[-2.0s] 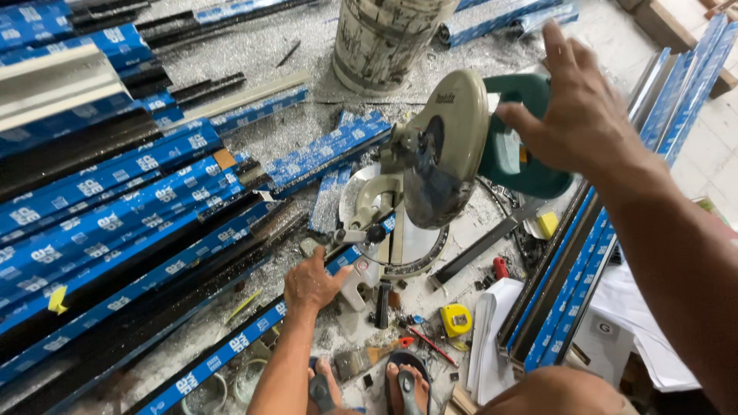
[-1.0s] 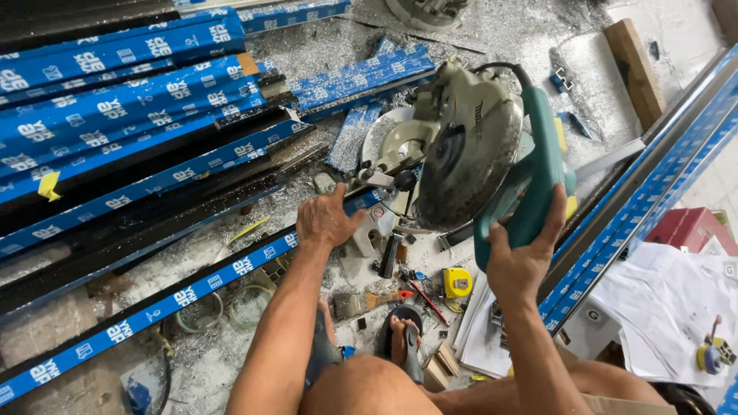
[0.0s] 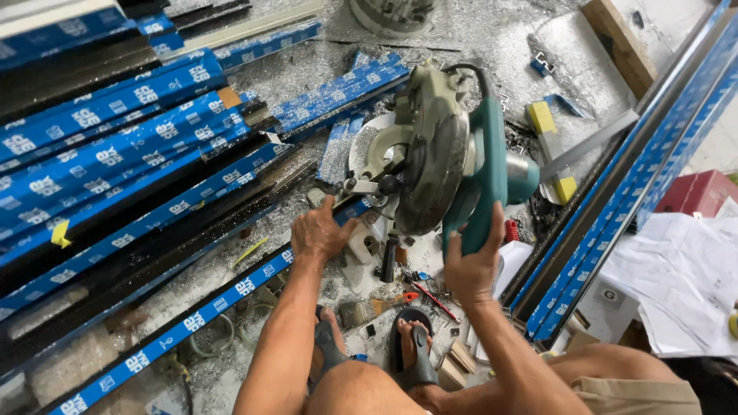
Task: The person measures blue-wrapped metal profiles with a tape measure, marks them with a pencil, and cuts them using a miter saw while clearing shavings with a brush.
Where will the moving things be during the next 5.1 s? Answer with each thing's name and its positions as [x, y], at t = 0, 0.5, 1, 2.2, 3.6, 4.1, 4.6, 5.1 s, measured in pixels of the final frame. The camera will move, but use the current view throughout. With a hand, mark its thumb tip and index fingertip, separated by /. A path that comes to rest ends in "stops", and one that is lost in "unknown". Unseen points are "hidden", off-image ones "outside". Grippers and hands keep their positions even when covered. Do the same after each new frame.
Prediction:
miter saw with green handle: [450, 156] [476, 112] [483, 122] stops
long blue-wrapped black metal profile: [236, 290] [254, 280] [272, 266] [354, 242] [343, 242] stops
red pencil: [437, 302] [437, 302] [437, 302] [437, 302] [437, 302] [437, 302] [473, 302] [511, 303]
left hand: [356, 225]/[334, 211] [356, 220]/[326, 199] [358, 223]/[327, 208] [360, 246]/[334, 253] [267, 303]/[253, 295] [284, 298]/[281, 260] [295, 290]/[283, 264] [312, 281]/[284, 265]
right hand: [452, 232]/[498, 201] [531, 116]/[615, 25] [416, 201]/[404, 181] [375, 252]/[361, 231] [474, 179]/[480, 172] [450, 281]/[452, 276] [441, 284]/[433, 273] [456, 298]/[461, 264]

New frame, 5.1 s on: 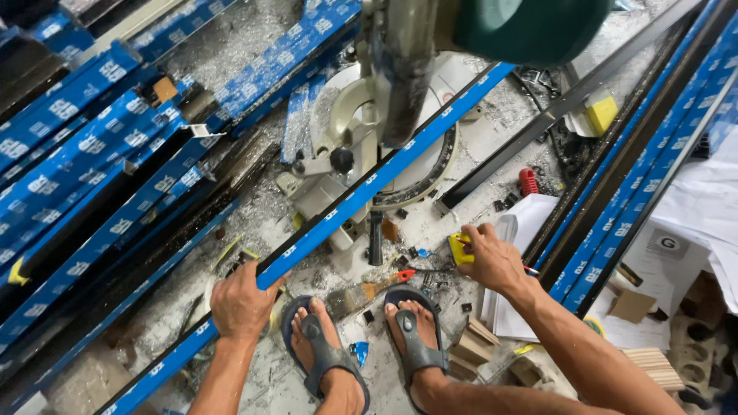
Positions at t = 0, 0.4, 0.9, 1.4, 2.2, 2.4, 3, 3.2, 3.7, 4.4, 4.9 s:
long blue-wrapped black metal profile: [317, 231] [332, 216] [332, 216] [332, 216] [337, 210] [336, 212] [307, 238] [295, 242] [283, 250] [278, 253] [276, 256]
yellow tape measure: [462, 248] [455, 254] [363, 341] [259, 350] [279, 330] stops
red pencil: [528, 270] [532, 270] [395, 293] [541, 178] [501, 136] [483, 152] [449, 167] [432, 175] [389, 216] [374, 208] [370, 202]
left hand: [290, 277]/[256, 264] [383, 287]/[373, 272] [381, 316]/[385, 307] [264, 342]/[269, 348] [289, 309]/[255, 281] [282, 307]/[253, 279] [276, 294]/[255, 267] [277, 293]/[260, 267] stops
right hand: [459, 272]/[462, 232] [454, 277]/[461, 241] [384, 340]/[395, 313] [524, 150]/[518, 155] [494, 115]/[503, 117] [498, 130]/[501, 111] [470, 112]/[468, 133] [428, 179]/[430, 151] [354, 219]/[358, 202] [349, 207]/[361, 182] [336, 228]/[334, 223]

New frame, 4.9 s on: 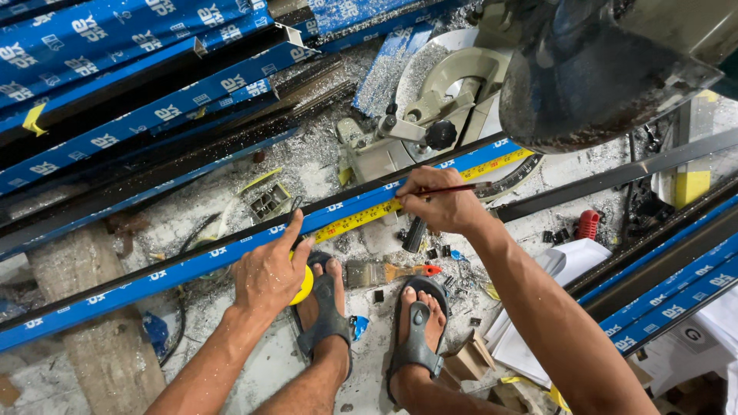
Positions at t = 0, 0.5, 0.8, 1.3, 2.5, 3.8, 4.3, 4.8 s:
long blue-wrapped black metal profile: [329, 210] [328, 211] [330, 209] [332, 209] [333, 210] [357, 202] stops
yellow tape measure: [300, 284] [300, 285] [299, 284] [300, 285] [300, 286] [287, 301] [339, 315] [363, 313]
red pencil: [444, 190] [441, 194] [439, 193] [439, 193] [438, 195] hidden hidden [618, 354]
left hand: [308, 243]/[301, 214] [309, 243]/[300, 213] [308, 242]/[298, 214] [309, 242]/[300, 214] [310, 243]/[301, 215] [312, 260]/[316, 231] [370, 276]/[370, 284] [389, 270]/[384, 275]

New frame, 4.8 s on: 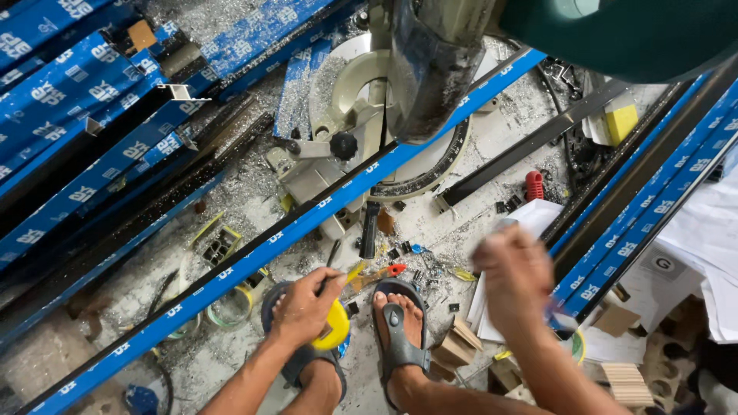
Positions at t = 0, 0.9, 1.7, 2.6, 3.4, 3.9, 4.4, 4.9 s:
miter saw with green handle: [444, 69] [444, 69] [444, 69] [444, 69] [468, 10] [422, 68] [419, 80] [422, 76]
long blue-wrapped black metal profile: [300, 221] [287, 232] [287, 231] [241, 227] [211, 250] [184, 270] [171, 281] [172, 279]
yellow tape measure: [330, 326] [455, 261] stops
red pencil: [553, 305] [468, 265] [464, 248] [450, 212] stops
left hand: [342, 279]/[342, 284] [275, 228]/[260, 251] [276, 266]/[236, 251] [331, 179]/[280, 170] [323, 181]/[279, 156] [323, 177]/[286, 168] stops
right hand: [483, 249]/[492, 264] [463, 252]/[468, 225] [480, 258]/[475, 210] [466, 238]/[472, 202] outside [453, 182]/[531, 101] [439, 185]/[485, 139] [438, 186]/[477, 137]

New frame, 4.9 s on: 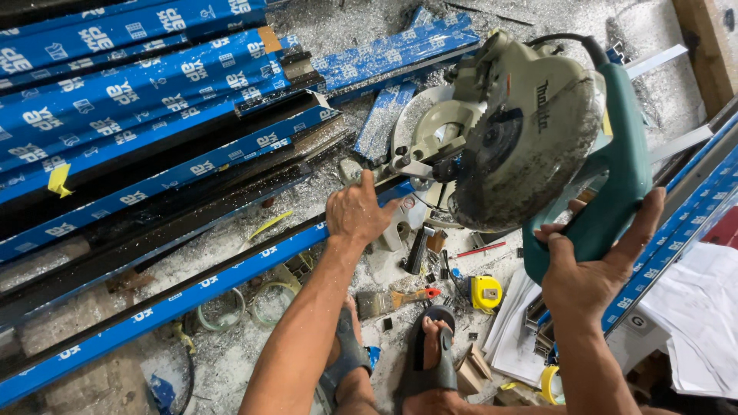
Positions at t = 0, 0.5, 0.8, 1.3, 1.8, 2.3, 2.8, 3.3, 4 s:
miter saw with green handle: [536, 138] [539, 144] [541, 145] [576, 98] [579, 93] [579, 93] [579, 93] [574, 95] [546, 135]
long blue-wrapped black metal profile: [236, 269] [258, 261] [287, 249] [295, 242] [285, 250] [280, 249] [296, 245] [289, 246] [260, 260]
left hand: [406, 197]/[370, 185] [405, 200]/[369, 180] [402, 205]/[368, 183] [404, 201]/[365, 170] [404, 201]/[368, 180] [404, 201]/[369, 181] [406, 203]/[371, 183] [405, 200]/[366, 174] [402, 204]/[369, 181]
right hand: [563, 224]/[657, 197] [570, 230]/[664, 196] [579, 228]/[691, 184] [719, 118]/outside [452, 210]/[447, 173] [434, 183]/[452, 171] [431, 178]/[453, 175] outside [609, 208]/outside

